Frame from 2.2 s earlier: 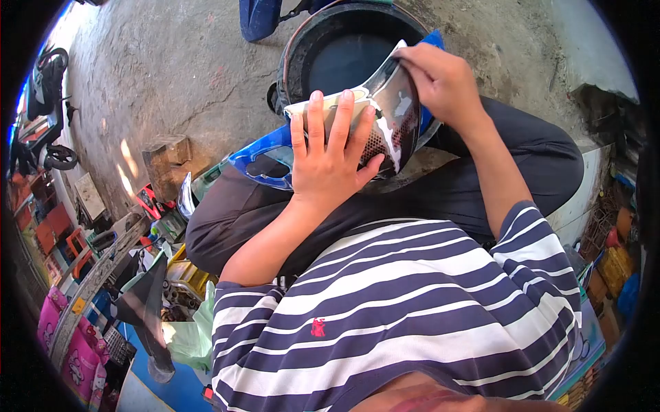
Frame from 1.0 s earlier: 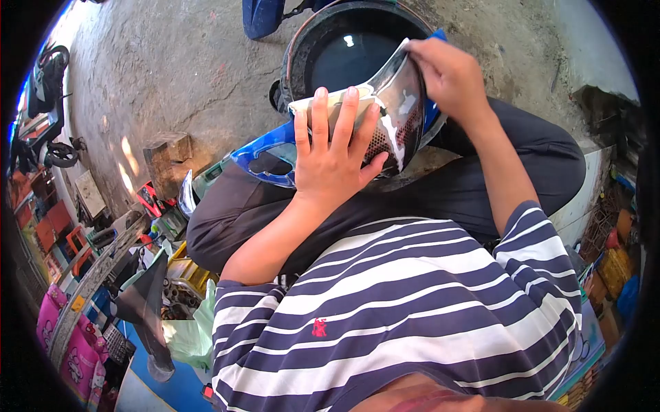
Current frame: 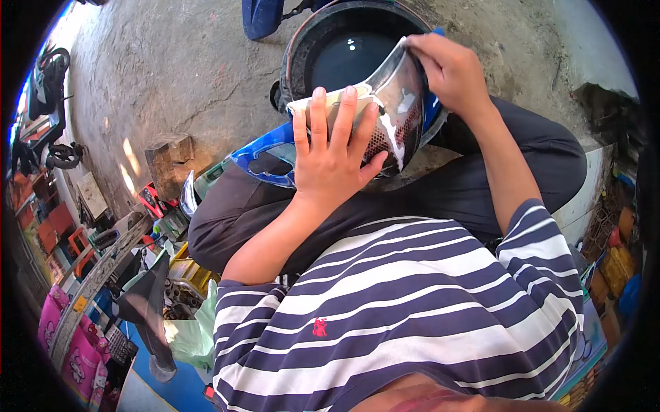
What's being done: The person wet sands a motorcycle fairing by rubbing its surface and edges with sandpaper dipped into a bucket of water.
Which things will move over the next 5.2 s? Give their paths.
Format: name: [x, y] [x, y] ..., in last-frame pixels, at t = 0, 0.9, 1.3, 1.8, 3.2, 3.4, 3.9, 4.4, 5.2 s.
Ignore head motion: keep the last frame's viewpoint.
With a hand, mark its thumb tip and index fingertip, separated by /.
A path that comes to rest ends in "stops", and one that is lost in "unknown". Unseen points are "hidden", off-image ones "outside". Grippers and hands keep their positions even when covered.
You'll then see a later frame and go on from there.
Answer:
reddish-brown sandpaper piece: [407, 43] [400, 55] [408, 41] [407, 40] [395, 62] [383, 83] [378, 99] [379, 89] [406, 49]
right hand: [415, 49]/[406, 39] [409, 63]/[401, 53] [417, 48]/[409, 37] [414, 46]/[407, 35] [405, 74]/[396, 59] [397, 91]/[386, 79] [391, 100]/[380, 90] [394, 98]/[381, 89] [412, 60]/[402, 50]

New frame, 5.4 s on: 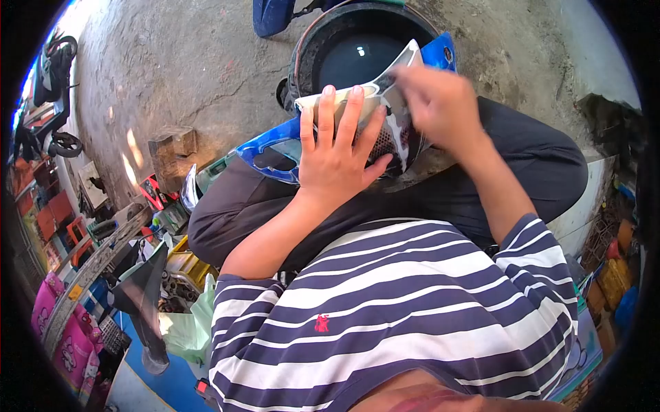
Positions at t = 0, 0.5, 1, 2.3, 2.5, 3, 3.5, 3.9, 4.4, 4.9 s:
reddish-brown sandpaper piece: [394, 73] [389, 78] [413, 51] [403, 59] [384, 87] [411, 47] [379, 83] [402, 55] [388, 77] [416, 52]
right hand: [403, 87]/[394, 74] [402, 87]/[392, 77] [419, 64]/[409, 49] [413, 75]/[404, 59] [398, 101]/[384, 85] [420, 64]/[409, 52] [399, 90]/[385, 76] [415, 69]/[401, 56] [403, 92]/[390, 76] [424, 69]/[410, 54]

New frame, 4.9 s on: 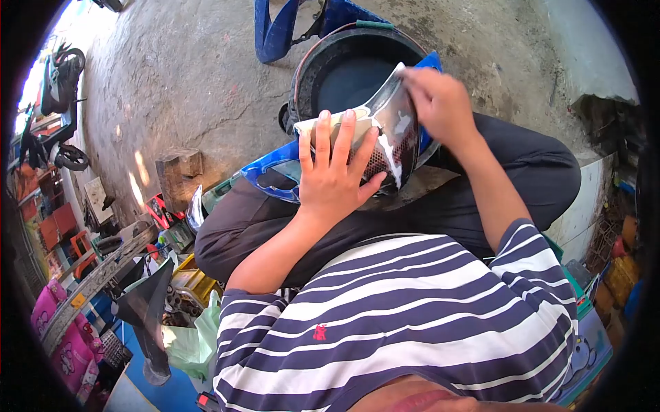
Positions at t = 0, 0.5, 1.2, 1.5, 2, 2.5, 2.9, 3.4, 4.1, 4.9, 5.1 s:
reddish-brown sandpaper piece: [403, 74] [373, 108] [371, 110] [369, 112] [405, 64] [370, 109] [382, 92] [382, 90] [379, 88] [387, 82] [391, 79]
right hand: [411, 89]/[398, 76] [387, 120]/[375, 109] [386, 121]/[373, 111] [388, 121]/[374, 108] [414, 69]/[402, 59] [388, 118]/[373, 105] [394, 101]/[384, 88] [393, 104]/[380, 88] [392, 112]/[382, 99] [398, 99]/[389, 90] [403, 92]/[393, 80]

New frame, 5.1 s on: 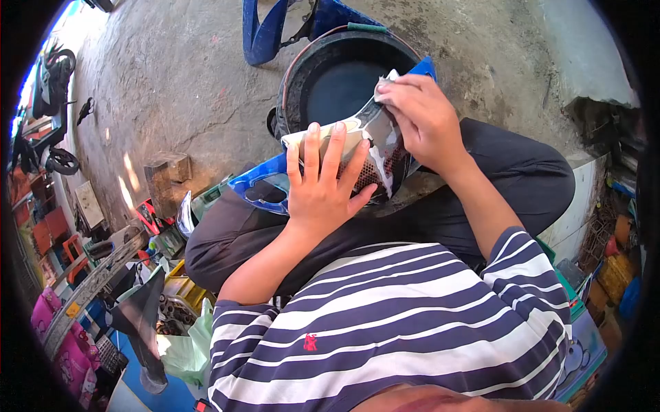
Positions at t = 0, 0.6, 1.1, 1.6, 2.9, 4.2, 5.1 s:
reddish-brown sandpaper piece: [383, 88] [419, 65] [437, 35] [420, 32] [410, 34] [402, 29] [401, 43]
right hand: [396, 102]/[385, 90] [421, 74]/[418, 64] [435, 16]/[430, 11] [418, 19]/[420, 16] [424, 41]/[400, 30] [399, 29]/[390, 23] [395, 35]/[381, 33]

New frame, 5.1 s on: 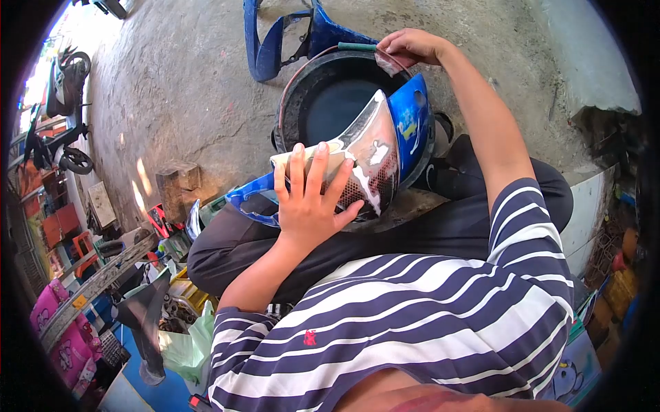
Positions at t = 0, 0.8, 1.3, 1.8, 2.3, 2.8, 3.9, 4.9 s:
blue and silver motorcycle fairing: [354, 175] [353, 178] [345, 189] [287, 192] [298, 150] [287, 133] [273, 142] [272, 134]
left hand: [357, 200]/[348, 161] [359, 201]/[346, 162] [322, 178]/[301, 142] [257, 199]/[224, 187] [275, 138]/[259, 133] [279, 135]/[245, 115] [280, 137]/[244, 117] [276, 135]/[251, 113]
right hand: [388, 52]/[376, 51] [398, 26]/[394, 30] [440, 31]/[437, 29] [441, 48]/[435, 50] [428, 81]/[423, 77] [374, 104]/[375, 102] [338, 58]/[329, 77] [367, 131]/[365, 140]

